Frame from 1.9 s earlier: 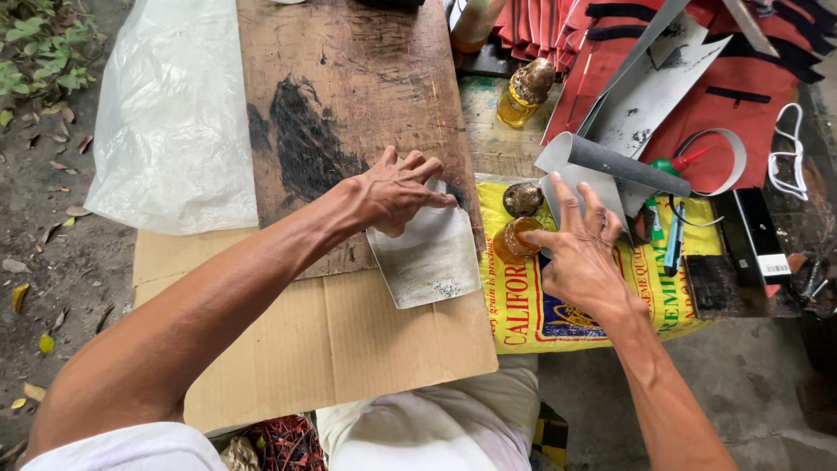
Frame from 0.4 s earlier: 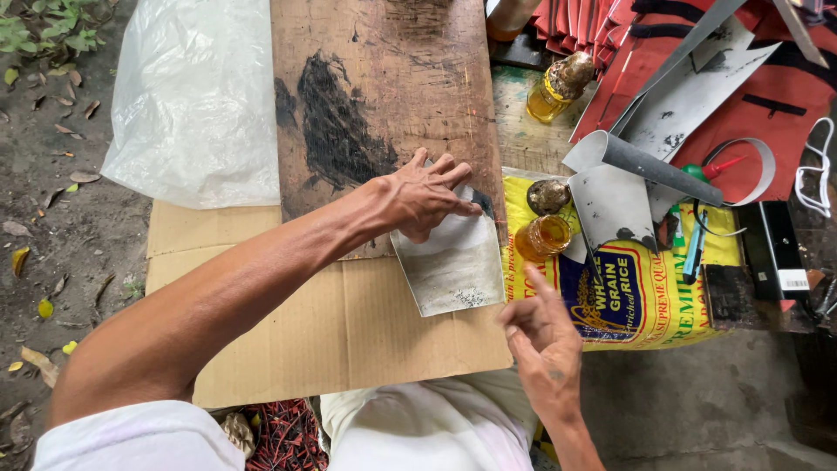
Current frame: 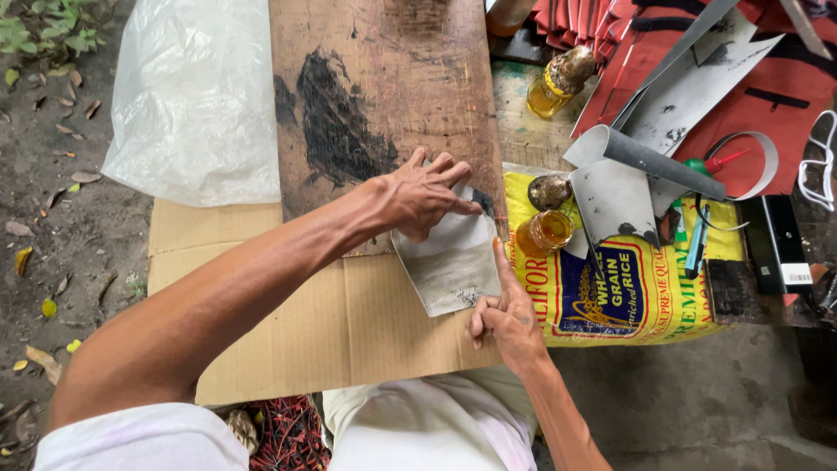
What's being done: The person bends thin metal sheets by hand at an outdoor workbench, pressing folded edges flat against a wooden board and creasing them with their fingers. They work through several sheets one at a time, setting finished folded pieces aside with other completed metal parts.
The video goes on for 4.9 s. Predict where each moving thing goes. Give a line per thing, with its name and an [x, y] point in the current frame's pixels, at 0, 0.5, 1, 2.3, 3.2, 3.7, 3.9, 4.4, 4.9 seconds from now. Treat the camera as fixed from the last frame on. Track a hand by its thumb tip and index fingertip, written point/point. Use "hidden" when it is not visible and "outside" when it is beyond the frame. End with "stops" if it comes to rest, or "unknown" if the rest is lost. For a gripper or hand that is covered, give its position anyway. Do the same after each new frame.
small gray-white sheet with a pointed end: [450, 255] [445, 254] [449, 256] [446, 251] [449, 246] [447, 250] [446, 248] [442, 253] [441, 215]
left hand: [414, 227]/[478, 214] [410, 229]/[477, 216] [406, 227]/[472, 212] [410, 220]/[471, 209] [411, 216]/[470, 205] [410, 216]/[470, 206] [410, 215]/[471, 204] [393, 229]/[454, 198] [396, 247]/[395, 177]
right hand: [479, 312]/[500, 241] [479, 307]/[495, 244] [437, 328]/[434, 252] [489, 298]/[486, 226] [447, 292]/[432, 232] [465, 317]/[441, 250] [503, 305]/[492, 238] [500, 295]/[485, 229] [597, 249]/[567, 215]

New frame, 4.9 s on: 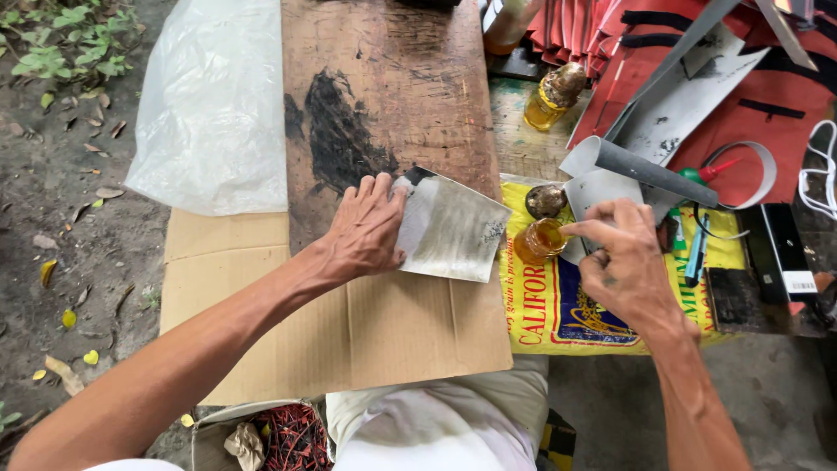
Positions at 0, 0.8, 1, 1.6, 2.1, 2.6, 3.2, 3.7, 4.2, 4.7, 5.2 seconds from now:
small gray-white sheet with a pointed end: [442, 225] [442, 275] [445, 275] [455, 233] [463, 217] [459, 221] [433, 209] [438, 209] [436, 217] stops
left hand: [399, 256]/[398, 189] [398, 246]/[454, 217] [398, 245]/[453, 218] [407, 254]/[410, 201] [460, 293]/[430, 270] [445, 174]/[431, 140] [385, 227]/[430, 142] [381, 217]/[454, 172] [382, 216]/[460, 189] [388, 208]/[462, 184] [384, 215]/[462, 184]
right hand: [593, 257]/[564, 224] [596, 280]/[570, 240] [615, 289]/[578, 262] [513, 332]/[539, 264] [472, 294]/[521, 254] [455, 296]/[501, 257] [462, 260]/[513, 210] [473, 253]/[517, 202] [475, 281]/[482, 208] [470, 282]/[474, 211] [468, 290]/[463, 221]

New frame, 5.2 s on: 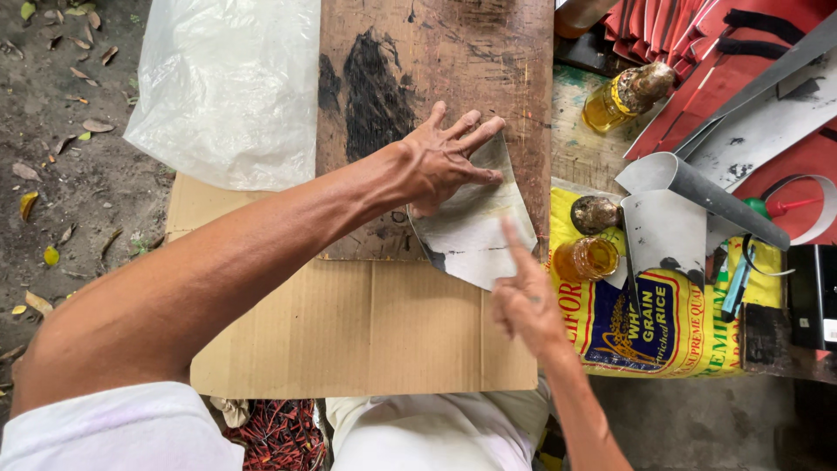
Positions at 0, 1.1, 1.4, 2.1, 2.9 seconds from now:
right hand: [496, 298]/[499, 222] [522, 280]/[511, 212] [517, 277]/[506, 203] [461, 297]/[431, 224] [507, 269]/[490, 199]

